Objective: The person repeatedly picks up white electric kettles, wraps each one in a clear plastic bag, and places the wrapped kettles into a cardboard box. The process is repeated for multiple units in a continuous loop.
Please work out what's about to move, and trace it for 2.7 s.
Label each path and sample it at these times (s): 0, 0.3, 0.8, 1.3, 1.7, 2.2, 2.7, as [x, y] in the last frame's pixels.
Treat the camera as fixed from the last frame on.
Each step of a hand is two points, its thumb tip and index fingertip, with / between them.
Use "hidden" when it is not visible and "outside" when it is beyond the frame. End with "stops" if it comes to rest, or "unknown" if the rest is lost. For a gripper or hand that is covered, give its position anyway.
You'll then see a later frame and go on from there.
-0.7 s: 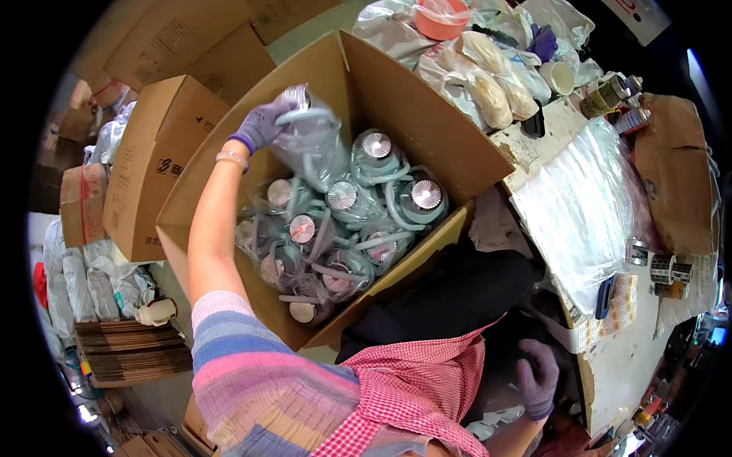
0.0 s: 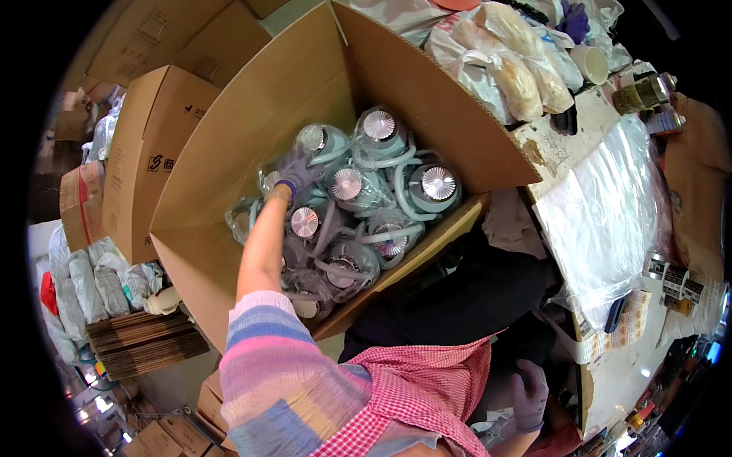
left hand: [314, 172]/[312, 147] [332, 156]/[306, 151] [270, 215]/[250, 218] [359, 226]/[331, 201] [372, 158]/[367, 133] [370, 170]/[344, 153] [345, 194]/[319, 180]
right hand: [514, 380]/[522, 364] [516, 373]/[523, 358] [538, 382]/[544, 368] [528, 393]/[538, 378] [537, 403]/[551, 390] [542, 403]/[552, 390] [543, 395]/[553, 381]

